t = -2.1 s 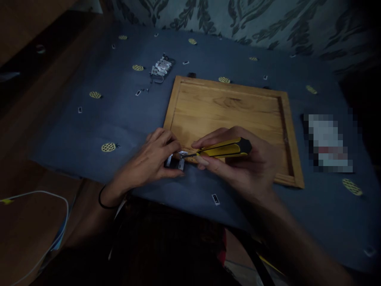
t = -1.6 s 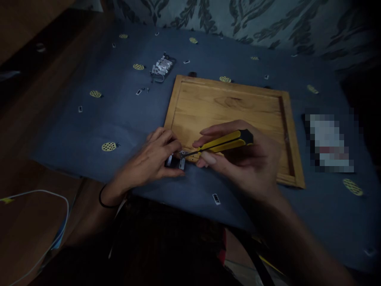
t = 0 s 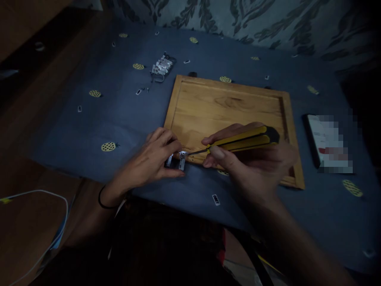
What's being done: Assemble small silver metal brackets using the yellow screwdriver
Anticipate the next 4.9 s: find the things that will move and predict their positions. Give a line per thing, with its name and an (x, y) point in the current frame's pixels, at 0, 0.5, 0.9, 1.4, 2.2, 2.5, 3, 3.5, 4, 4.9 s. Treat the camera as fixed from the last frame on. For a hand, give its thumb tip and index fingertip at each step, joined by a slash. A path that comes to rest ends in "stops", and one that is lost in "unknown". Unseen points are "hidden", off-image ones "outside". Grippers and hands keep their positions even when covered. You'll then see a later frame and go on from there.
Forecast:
yellow and black screwdriver: (235, 143) (221, 147) (219, 147) (218, 146) (236, 137) (234, 136) (229, 137) (224, 137) (226, 137) (220, 140)
right hand: (202, 147)/(215, 144) (190, 157)/(205, 150) (193, 156)/(201, 151) (194, 156)/(197, 151) (211, 137)/(214, 139) (207, 141)/(213, 141) (204, 141)/(209, 141) (201, 142)/(206, 140) (200, 142)/(206, 140) (200, 145)/(202, 141)

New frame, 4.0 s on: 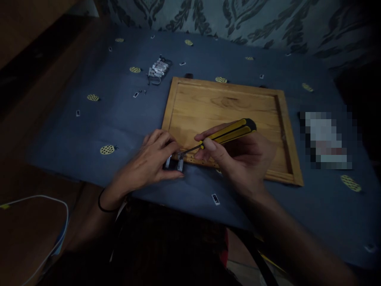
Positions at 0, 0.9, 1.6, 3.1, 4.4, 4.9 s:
yellow and black screwdriver: (220, 137) (215, 140) (212, 140) (213, 139) (236, 130) (227, 132)
right hand: (196, 142)/(202, 141) (195, 145)/(198, 142) (193, 147)/(194, 140) (198, 145)/(196, 137) (220, 128)/(217, 125) (211, 131)/(211, 125)

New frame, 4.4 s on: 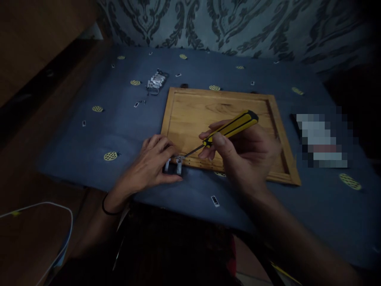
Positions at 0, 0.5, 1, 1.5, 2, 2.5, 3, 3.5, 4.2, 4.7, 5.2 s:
yellow and black screwdriver: (223, 133) (216, 135) (214, 137) (213, 137) (210, 138) (205, 143) (203, 144) (203, 145) (199, 141) stops
right hand: (208, 132)/(208, 129) (202, 135)/(204, 130) (201, 137)/(201, 131) (199, 138)/(199, 132) (195, 141)/(197, 134) (187, 150)/(191, 143) (185, 153)/(188, 144) (184, 155)/(192, 148) (185, 153)/(189, 136) (185, 148)/(187, 143) (181, 150)/(194, 147)

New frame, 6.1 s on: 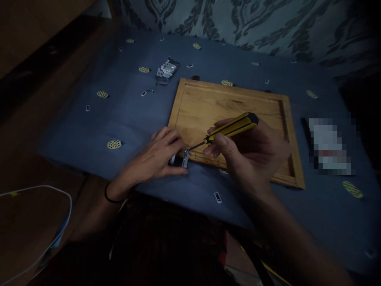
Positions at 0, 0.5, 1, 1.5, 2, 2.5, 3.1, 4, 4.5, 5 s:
yellow and black screwdriver: (224, 132) (219, 135) (218, 137) (217, 137) (234, 133) (225, 135) (220, 136) (226, 138) (222, 137) (218, 142)
right hand: (205, 135)/(214, 129) (199, 143)/(210, 133) (193, 145)/(218, 143) (192, 146)/(220, 147) (216, 131)/(227, 133) (202, 139)/(217, 136) (198, 145)/(208, 141) (204, 144)/(213, 136) (202, 145)/(212, 141) (198, 150)/(212, 145)

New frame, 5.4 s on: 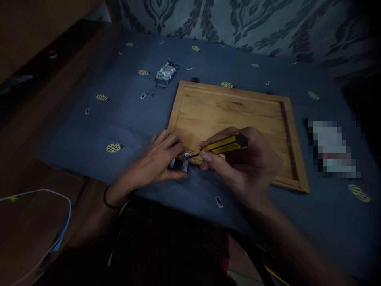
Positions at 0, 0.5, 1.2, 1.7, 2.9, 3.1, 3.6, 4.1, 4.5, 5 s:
yellow and black screwdriver: (218, 147) (238, 139) (222, 142) (222, 144) (223, 150) (248, 141) (228, 144) (223, 145) (221, 146) (229, 138)
right hand: (195, 154)/(211, 149) (217, 138)/(227, 140) (202, 148)/(214, 143) (198, 154)/(204, 157) (195, 152)/(211, 154) (207, 143)/(224, 143) (197, 148)/(212, 150) (193, 152)/(210, 153) (191, 153)/(208, 152) (206, 137)/(216, 141)

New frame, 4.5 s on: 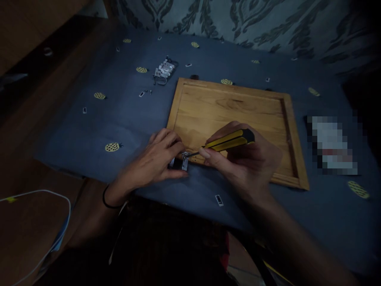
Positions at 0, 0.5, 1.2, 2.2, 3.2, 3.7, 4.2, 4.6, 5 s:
yellow and black screwdriver: (221, 144) (229, 136) (225, 137) (235, 132) (228, 130) (226, 133) (223, 130) stops
left hand: (187, 174)/(184, 156) (187, 174)/(185, 154) (191, 180)/(184, 151) (170, 131)/(167, 139) (159, 113)/(156, 124) unknown
right hand: (191, 152)/(207, 150) (206, 135)/(216, 139) (202, 138)/(210, 141) (210, 131)/(219, 135) (214, 127)/(220, 136) (213, 131)/(220, 142) (211, 129)/(217, 140) (214, 126)/(219, 137) (213, 128)/(217, 134)

